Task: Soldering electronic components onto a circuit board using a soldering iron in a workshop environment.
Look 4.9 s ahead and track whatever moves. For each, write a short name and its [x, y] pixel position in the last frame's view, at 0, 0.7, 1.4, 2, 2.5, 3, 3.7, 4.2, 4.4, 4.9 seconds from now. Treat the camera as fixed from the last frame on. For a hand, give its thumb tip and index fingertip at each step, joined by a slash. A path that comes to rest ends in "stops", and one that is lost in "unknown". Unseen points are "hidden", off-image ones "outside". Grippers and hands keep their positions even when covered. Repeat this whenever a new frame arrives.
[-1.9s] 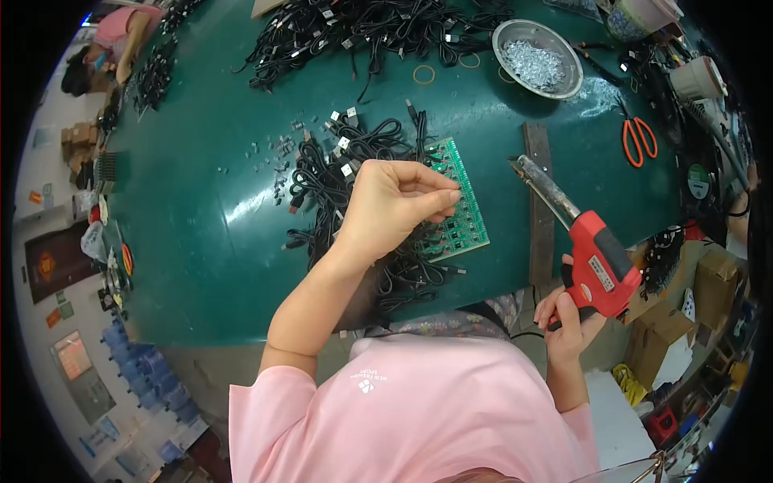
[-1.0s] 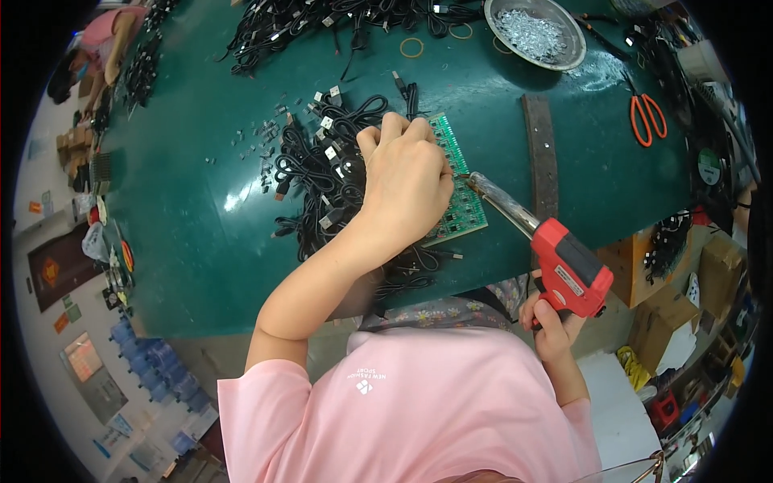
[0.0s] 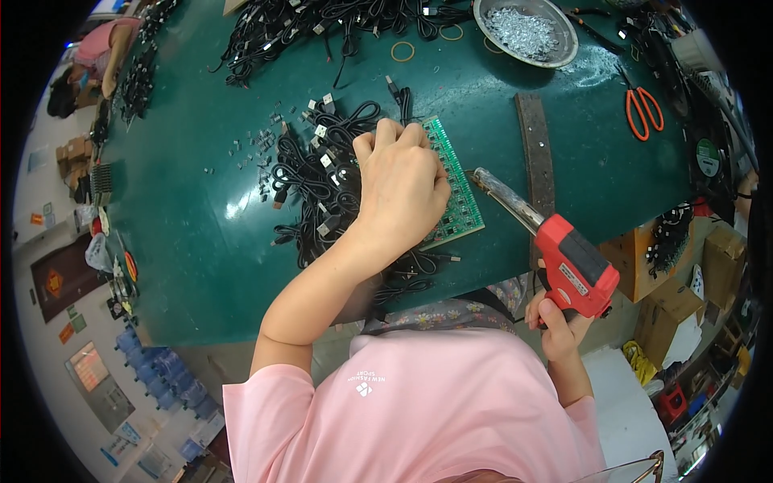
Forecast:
red soldering gun: [565, 254] [565, 267] [559, 265] [573, 264] [559, 268] [555, 268] [563, 270] [607, 214] [660, 133] [633, 157]
left hand: [434, 180]/[433, 172] [436, 181]/[437, 173] [442, 180]/[447, 174] [425, 186]/[427, 176] [426, 196]/[443, 180] [430, 207]/[444, 185] [433, 204]/[445, 184] [427, 199]/[443, 182] [434, 196]/[439, 184] [323, 39]/[316, 40]
right hand: [543, 300]/[549, 260] [540, 307]/[543, 276] [536, 307]/[542, 271] [545, 302]/[548, 269] [533, 309]/[537, 276] [528, 310]/[532, 279] [535, 310]/[545, 270] [578, 258]/[591, 220] [619, 167]/[614, 162] [604, 198]/[604, 185]

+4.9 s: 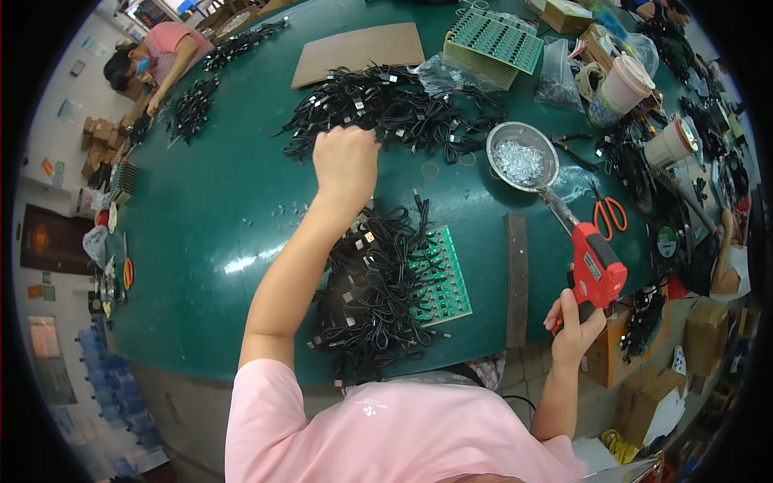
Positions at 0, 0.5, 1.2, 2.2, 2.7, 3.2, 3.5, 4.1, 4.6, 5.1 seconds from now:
red soldering gun: [592, 255] [567, 260] [537, 254] [524, 249] [511, 253] [497, 253] [494, 255] [534, 278] [551, 342] [543, 342]
bundled black USB cable: [349, 122] [424, 336] hidden [411, 354] [408, 345] [408, 348] [407, 352] [369, 305] [371, 292] [376, 294]
left hand: [377, 145]/[371, 144] [469, 297]/[475, 272] [455, 313]/[461, 304] [460, 312]/[463, 301] [457, 306]/[461, 299] [449, 298]/[449, 295] [446, 305]/[444, 296] [435, 292]/[438, 286] [440, 283]/[442, 278] [448, 284]/[449, 278]
right hand: [567, 288]/[569, 279] [534, 298]/[538, 269] [483, 306]/[505, 275] [472, 304]/[500, 260] [469, 301]/[475, 303] [459, 303]/[466, 301] [457, 302]/[460, 299] [504, 307]/[508, 303] [535, 375]/[530, 350] [529, 375]/[523, 354]

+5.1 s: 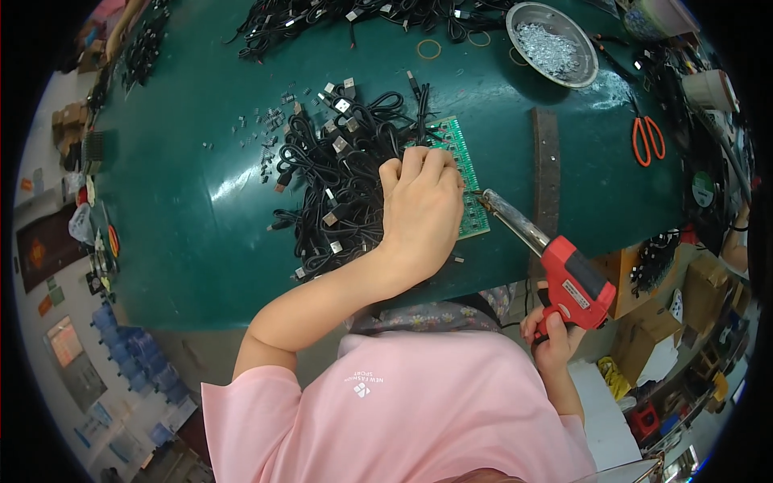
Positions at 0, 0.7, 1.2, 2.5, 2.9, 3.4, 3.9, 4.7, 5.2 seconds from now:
red soldering gun: [568, 273] [562, 269] [562, 272] [571, 278] [572, 280] [563, 285] [558, 283] [563, 284] [553, 282]
right hand: [550, 313]/[543, 284] [546, 309]/[540, 288] [542, 312]/[542, 287] [548, 316]/[547, 303] [549, 318]/[549, 301] [541, 325]/[545, 297] [540, 322]/[538, 290] [540, 322]/[543, 297] [534, 321]/[534, 302]

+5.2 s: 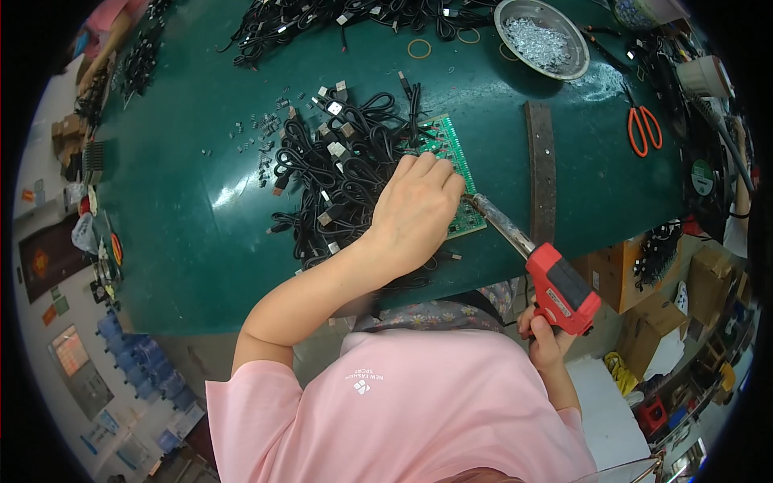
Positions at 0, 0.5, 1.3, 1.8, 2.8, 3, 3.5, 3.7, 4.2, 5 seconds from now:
red soldering gun: [553, 278] [618, 244] [557, 279] [580, 275] [567, 283] [567, 278] [565, 278] [574, 277] [618, 214] [659, 183]
left hand: [448, 193]/[452, 193] [447, 196]/[451, 194] [450, 196]/[451, 191] [451, 193]/[451, 188] [437, 219]/[452, 195] [438, 220]/[454, 197] [438, 223]/[455, 198] [437, 223]/[454, 199] [435, 223]/[448, 198] [471, 10]/[460, 6]
right hand: [535, 317]/[535, 299] [588, 287]/[593, 242] [541, 320]/[540, 289] [547, 315]/[544, 310] [553, 325]/[550, 291] [551, 323]/[548, 287] [553, 319]/[548, 292] [557, 322]/[561, 286] [598, 262]/[590, 246] [634, 213]/[629, 191]

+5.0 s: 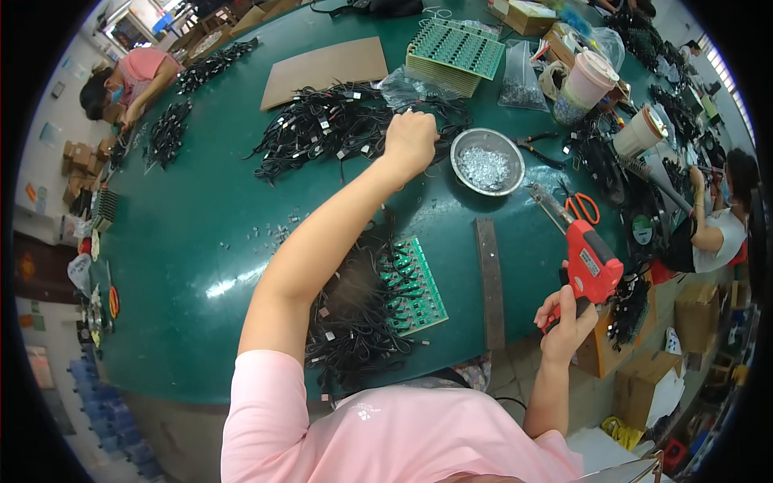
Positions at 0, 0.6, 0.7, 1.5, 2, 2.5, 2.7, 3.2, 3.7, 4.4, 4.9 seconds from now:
red soldering gun: [587, 252] [582, 260] [566, 251] [514, 275] [494, 285] [508, 284] [509, 286] [509, 287] [538, 332] [518, 345] [514, 345]
bundled black USB cable: [442, 130] [433, 167] [438, 222] [447, 321] [404, 363] [436, 341] [420, 335] [418, 336] [351, 310] [354, 302] [354, 303]
left hand: [438, 142]/[430, 139] [428, 161]/[422, 170] [433, 212]/[430, 223] [454, 328]/[460, 306] [439, 347]/[443, 345] [444, 336]/[448, 326] [442, 335]/[443, 326] [443, 340]/[440, 333] [419, 301]/[415, 300] stops
right hand: [567, 282]/[563, 267] [560, 290]/[554, 268] [537, 285]/[541, 262] [470, 322]/[477, 311] [457, 346]/[466, 330] [462, 332]/[471, 325] [461, 332]/[471, 319] [456, 334]/[462, 325] [524, 369]/[528, 342] [508, 378]/[507, 378] [507, 377]/[504, 364]

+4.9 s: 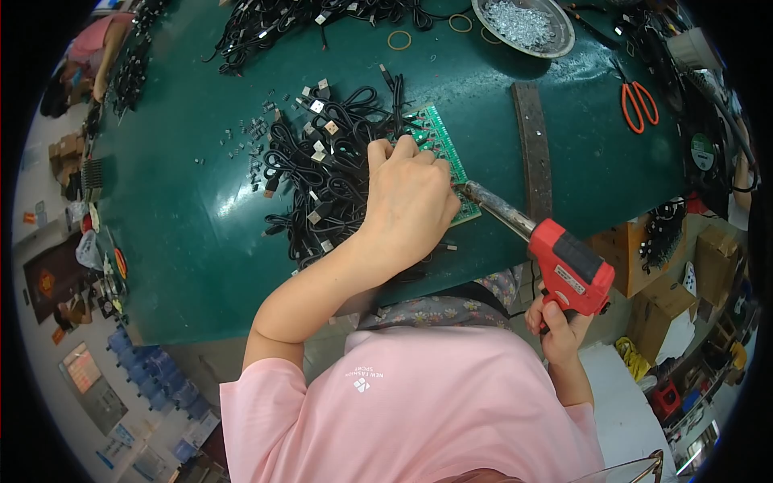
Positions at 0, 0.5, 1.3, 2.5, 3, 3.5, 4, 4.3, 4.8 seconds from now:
red soldering gun: [559, 257] [570, 262] [564, 273] [584, 260] [611, 230] [617, 226] [619, 223] [614, 224] [616, 238]
bundled black USB cable: hidden hidden hidden hidden outside outside outside outside [265, 113]
left hand: [446, 192]/[436, 189] [444, 190]/[434, 190] [450, 192]/[442, 191] [452, 194]/[444, 193] outside outside outside outside [390, 90]/[394, 86]
right hand: [549, 300]/[544, 279] [556, 306]/[554, 268] [549, 317]/[547, 280] [561, 303]/[563, 269] [587, 269]/[585, 234] [591, 261]/[589, 235] [594, 256]/[596, 224] [587, 261]/[587, 226] [583, 274]/[587, 237]

